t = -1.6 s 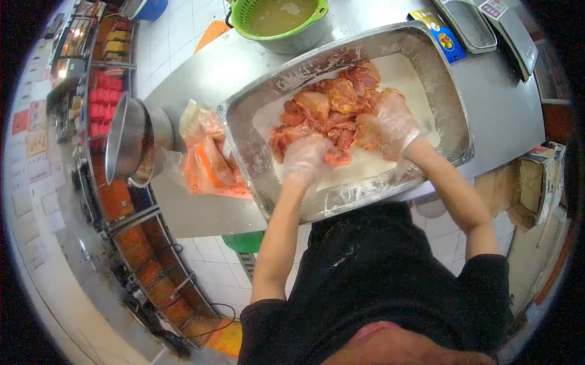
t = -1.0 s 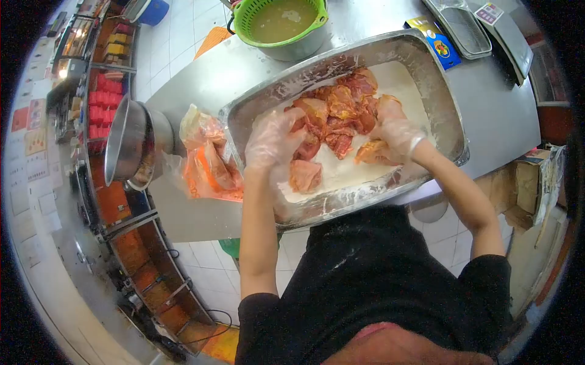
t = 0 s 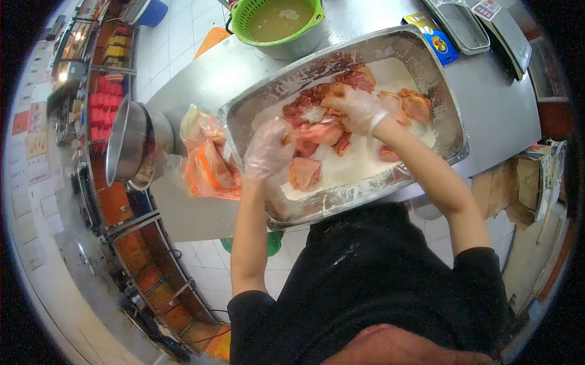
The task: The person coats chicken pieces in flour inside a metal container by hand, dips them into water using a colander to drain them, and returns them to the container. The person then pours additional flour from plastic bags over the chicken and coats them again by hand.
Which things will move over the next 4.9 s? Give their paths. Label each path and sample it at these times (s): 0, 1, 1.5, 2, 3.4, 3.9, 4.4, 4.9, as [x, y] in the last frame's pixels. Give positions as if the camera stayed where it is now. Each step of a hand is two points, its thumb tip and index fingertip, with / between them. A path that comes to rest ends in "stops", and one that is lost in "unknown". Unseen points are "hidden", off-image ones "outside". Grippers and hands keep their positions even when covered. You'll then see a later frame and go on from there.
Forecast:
heap of raw chicken pieces: [329, 120] [339, 120] [340, 117] [338, 135] [327, 149] [353, 138] [339, 133] [339, 133]
left hand: [293, 140]/[289, 137] [261, 142]/[259, 125] [295, 105]/[289, 106] [322, 111]/[322, 110] [297, 136]/[300, 128] [332, 123]/[328, 106] [216, 157]/[217, 148] [184, 133]/[184, 133]
right hand: [345, 114]/[333, 103] [420, 78]/[415, 60] [371, 72]/[382, 61] [345, 132]/[340, 117] [331, 128]/[326, 136] [393, 101]/[387, 97] [393, 97]/[385, 88] [223, 160]/[219, 145]

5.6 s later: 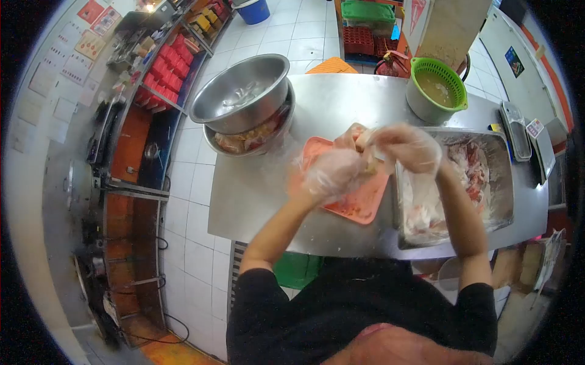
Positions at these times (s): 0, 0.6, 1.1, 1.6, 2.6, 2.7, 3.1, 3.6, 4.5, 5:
clear plastic bag stained with marinade: [364, 151] [354, 177] [354, 184] [356, 170] [366, 165] [360, 163] [358, 172] [357, 173] [353, 184] [343, 187]
raw chicken piece: hidden hidden [349, 174] [445, 137] [456, 173] stops
raw chicken piece: hidden hidden hidden hidden hidden hidden [359, 161] [328, 150] [465, 175] [473, 172]
left hand: [372, 170]/[365, 173] [384, 202]/[376, 203] [362, 204]/[354, 207] [363, 196]/[359, 187] [368, 157]/[378, 149] [361, 152]/[372, 144] [363, 170]/[364, 165] [347, 170]/[346, 169] [336, 193]/[334, 189] [338, 192]/[338, 192]
right hand: [382, 150]/[371, 151] [346, 163]/[342, 158] [345, 184]/[340, 177] [468, 148]/[450, 133] [487, 188]/[487, 176] [487, 193]/[488, 182] [482, 198]/[481, 186] [473, 201]/[471, 188] [480, 183]/[478, 170] [511, 191]/[505, 184]

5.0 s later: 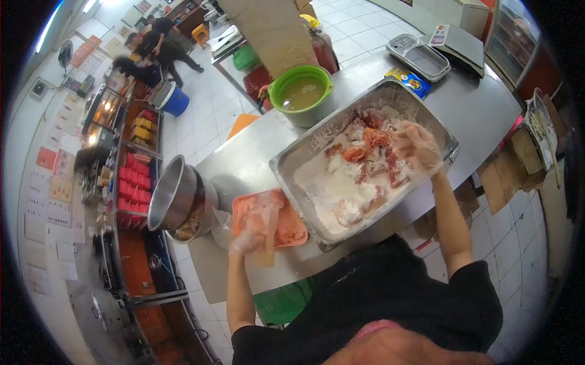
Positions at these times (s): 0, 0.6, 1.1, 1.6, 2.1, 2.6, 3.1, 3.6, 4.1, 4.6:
clear plastic bag stained with marinade: [264, 226] [256, 205] [259, 203] [255, 205] [258, 208] [236, 225] [233, 219] [254, 230] [254, 225] [247, 230]
raw chicken piece: hidden hidden hidden hidden [269, 201] [224, 232] [325, 182] [375, 153] [387, 174] [387, 174]
left hand: [261, 232]/[263, 232] [265, 202]/[267, 195] [266, 208]/[269, 201] [261, 206]/[265, 202] [256, 213]/[258, 207] [224, 238]/[223, 235] [228, 209]/[225, 198] [256, 250]/[258, 247] [256, 239]/[256, 232] [266, 252]/[256, 239]
right hand: [411, 127]/[402, 125] [394, 135]/[386, 132] [393, 140]/[386, 137] [384, 141]/[378, 138] [394, 154]/[387, 149] [341, 172]/[335, 163] [308, 190]/[302, 183] [387, 144]/[384, 136] [298, 173]/[292, 169] [257, 243]/[256, 237]

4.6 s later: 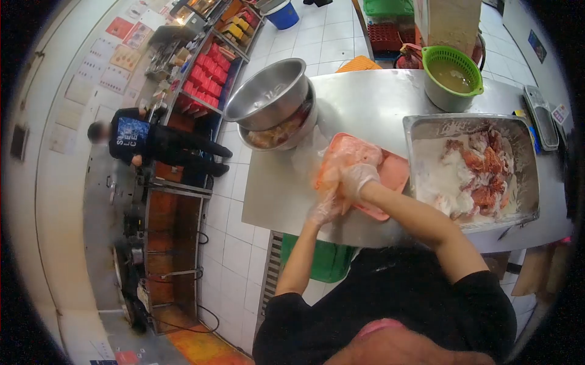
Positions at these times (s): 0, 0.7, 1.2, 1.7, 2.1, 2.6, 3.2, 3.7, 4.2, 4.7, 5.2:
clear plastic bag stained with marinade: [346, 172] [354, 165] [364, 161] [355, 165] [350, 169] [358, 160] [354, 167] [370, 208] stops
raw chicken piece: hidden hidden hidden hidden hidden [377, 153] [279, 172] [398, 146] [480, 168] stops
left hand: [346, 202]/[343, 184] [352, 166]/[355, 163] [370, 170]/[369, 163] [350, 176]/[353, 167] [350, 180]/[353, 169] [349, 183]/[353, 169] [282, 192]/[290, 173] [444, 191]/[453, 165] [516, 188]/[511, 177] [470, 178]/[445, 152] [480, 136]/[449, 113]
right hand: [347, 190]/[348, 183] [344, 176]/[346, 176] [375, 155]/[375, 156] [373, 157]/[368, 148] [369, 165]/[367, 164] [386, 145]/[383, 142] [386, 151]/[386, 152] [450, 196]/[452, 174] [531, 173]/[527, 164] [533, 166]/[518, 158] [478, 183]/[472, 186]

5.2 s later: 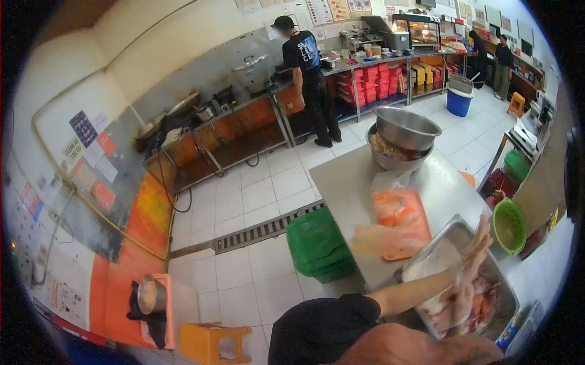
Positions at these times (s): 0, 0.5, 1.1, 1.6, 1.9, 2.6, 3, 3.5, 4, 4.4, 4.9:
heap of raw chicken pieces: [471, 306] [471, 306] [471, 306] [460, 306] [460, 301] [448, 300] [458, 294] [451, 301] [465, 290] [457, 292] [465, 283]
left hand: [488, 234]/[483, 220] [475, 298]/[479, 293] [470, 321]/[463, 320] [469, 275]/[461, 274] [479, 270]/[476, 280] [462, 281]/[458, 280] [476, 273]/[476, 283] [432, 305]/[428, 301] [474, 284]/[471, 285] [455, 264]/[445, 266] [466, 278]/[464, 284]
right hand: [460, 285]/[455, 285] [490, 263]/[494, 260] [500, 293]/[514, 290] [486, 301]/[488, 302] [473, 291]/[467, 290] [471, 299]/[469, 302] [466, 298]/[468, 297] [450, 326]/[445, 327] [462, 301]/[460, 304] [475, 306]/[481, 312] [468, 287]/[469, 288]

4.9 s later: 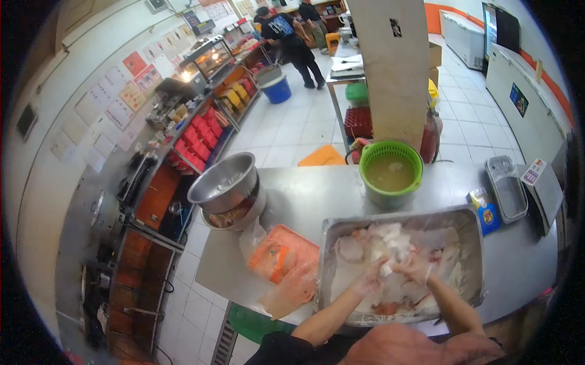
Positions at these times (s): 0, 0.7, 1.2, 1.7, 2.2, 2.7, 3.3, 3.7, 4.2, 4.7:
heap of raw chicken pieces: [391, 257] [383, 260] [399, 273] [400, 256] [389, 264] [399, 270] [393, 266] [397, 271] [396, 266] [396, 274]
left hand: [386, 257]/[391, 259] [361, 241]/[363, 243] [375, 255]/[383, 255] [372, 267]/[376, 273] [397, 264]/[397, 265] [370, 297]/[349, 298] [391, 274]/[384, 262] [376, 251]/[384, 254] [394, 257]/[395, 252] [388, 265]/[383, 264]
right hand: [395, 265]/[399, 258] [384, 256]/[386, 253] [428, 259]/[428, 255] [402, 273]/[401, 271] [403, 279]/[398, 272] [408, 310]/[405, 303] [421, 263]/[421, 256] [405, 247]/[405, 244] [421, 253]/[418, 247] [404, 288]/[405, 286]

